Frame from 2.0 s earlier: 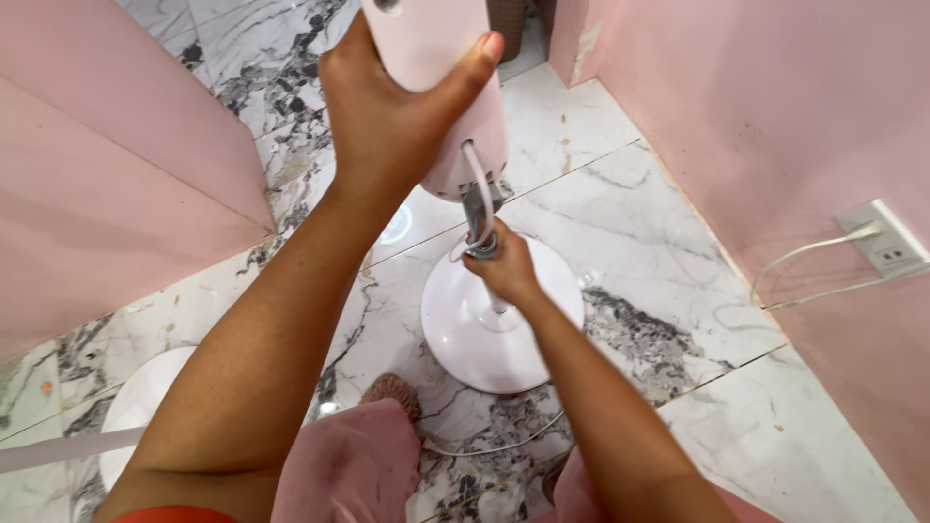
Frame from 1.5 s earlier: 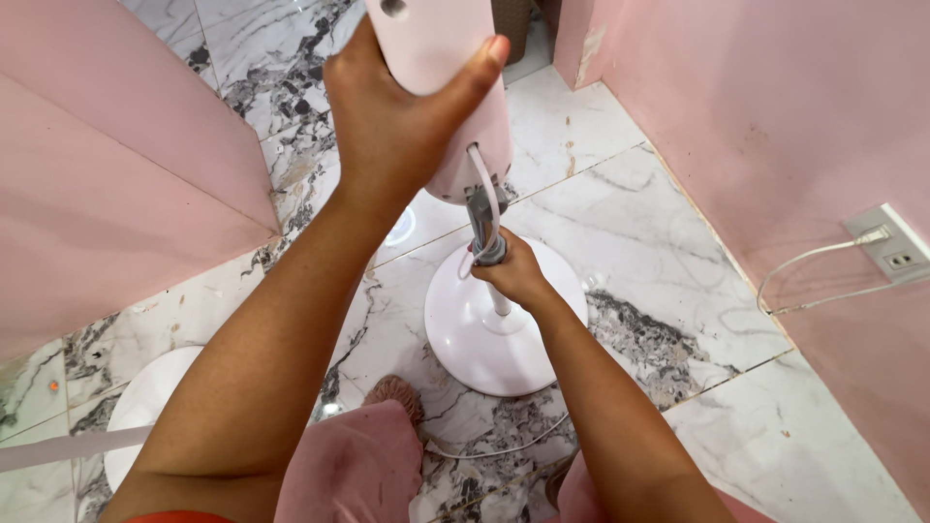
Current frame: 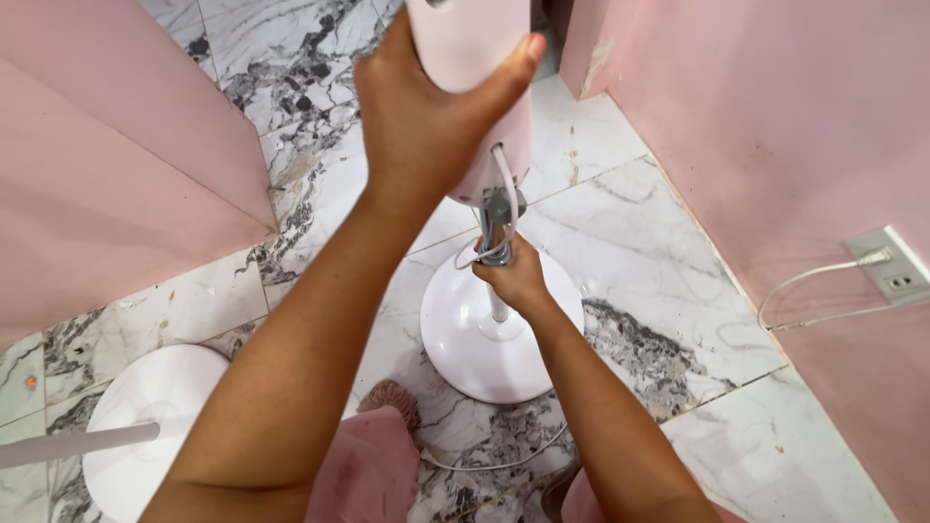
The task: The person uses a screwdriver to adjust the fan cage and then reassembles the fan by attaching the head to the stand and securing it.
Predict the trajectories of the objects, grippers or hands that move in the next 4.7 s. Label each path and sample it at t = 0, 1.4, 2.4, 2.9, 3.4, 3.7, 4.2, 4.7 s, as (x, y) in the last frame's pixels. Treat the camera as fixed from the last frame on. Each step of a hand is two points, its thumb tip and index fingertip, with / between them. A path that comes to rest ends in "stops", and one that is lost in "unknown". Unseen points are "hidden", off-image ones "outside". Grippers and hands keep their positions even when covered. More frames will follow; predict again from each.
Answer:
white pedestal fan with gray front grille: (494, 145) (507, 146) (508, 151) (512, 149) (515, 149) (502, 133) outside outside
left hand: (538, 43)/(483, 9) (544, 43)/(479, 1) (545, 32)/(473, 4) (536, 35)/(469, 21) (534, 41)/(467, 10) (536, 49)/outside (524, 83)/(456, 53) (489, 85)/(428, 51)
right hand: (475, 266)/(482, 245) (478, 258)/(488, 240) (480, 263)/(487, 245) (476, 256)/(492, 242) (474, 254)/(498, 237) (466, 269)/(492, 236) (490, 227)/(523, 183) outside

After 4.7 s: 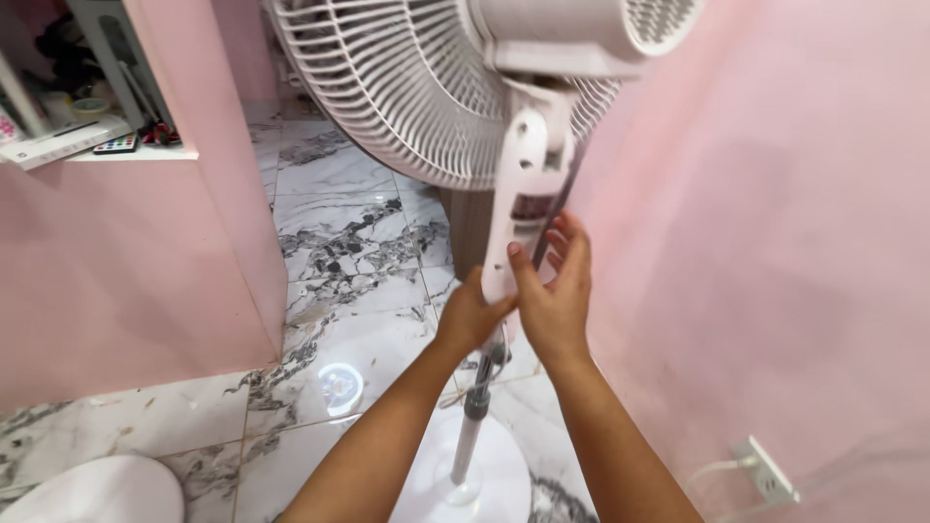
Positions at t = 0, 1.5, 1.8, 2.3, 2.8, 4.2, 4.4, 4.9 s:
white pedestal fan with gray front grille: (516, 182) (501, 51) (506, 75) (518, 64) (516, 46) (791, 229) (776, 199) (782, 181)
left hand: (524, 301)/(494, 278) (427, 173)/(398, 145) (468, 210)/(464, 214) (537, 240)/(548, 200) (552, 200)/(548, 170) (640, 324)/(643, 339) (567, 239)/(590, 263) (542, 133)/(574, 187)
right hand: (517, 243)/(564, 207) (473, 174)/(555, 159) (474, 176)/(569, 161) (536, 191)/(577, 192) (552, 193)/(567, 187) outside/(878, 286) outside/(890, 254) (812, 232)/(722, 208)

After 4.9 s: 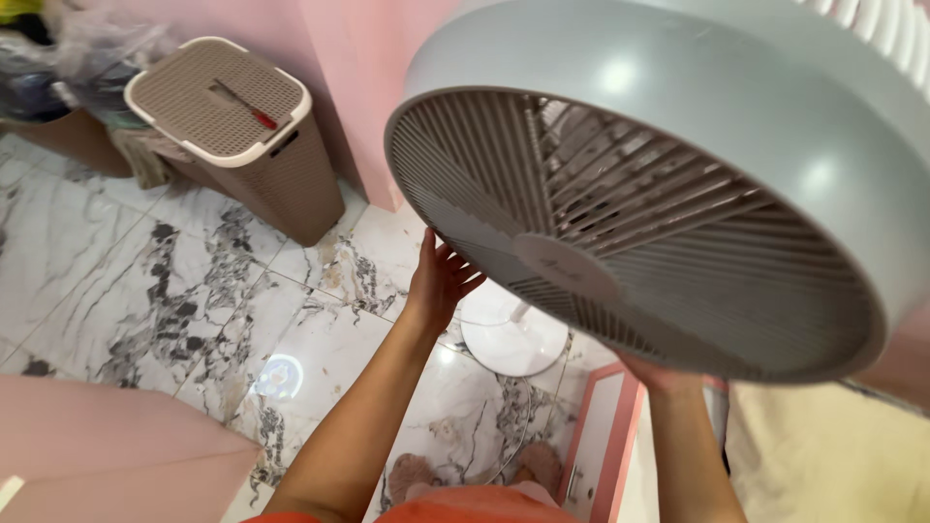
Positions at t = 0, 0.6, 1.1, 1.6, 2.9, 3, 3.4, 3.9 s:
white pedestal fan with gray front grille: (625, 218) (616, 221) (622, 212) (646, 206) (629, 175) (633, 175) (628, 172) (644, 180)
left hand: (425, 232)/(466, 238) (424, 187)/(458, 186) (437, 178)/(466, 172) (453, 185)/(484, 188) (397, 120)/(429, 105) (398, 126)/(432, 108) (397, 136)/(435, 114) (401, 127)/(440, 108)
right hand: (682, 282)/(622, 266) (671, 284)/(610, 273) (667, 261)/(623, 252) (694, 247)/(651, 238) outside/(891, 243) outside/(888, 245) outside/(889, 232) outside/(910, 270)

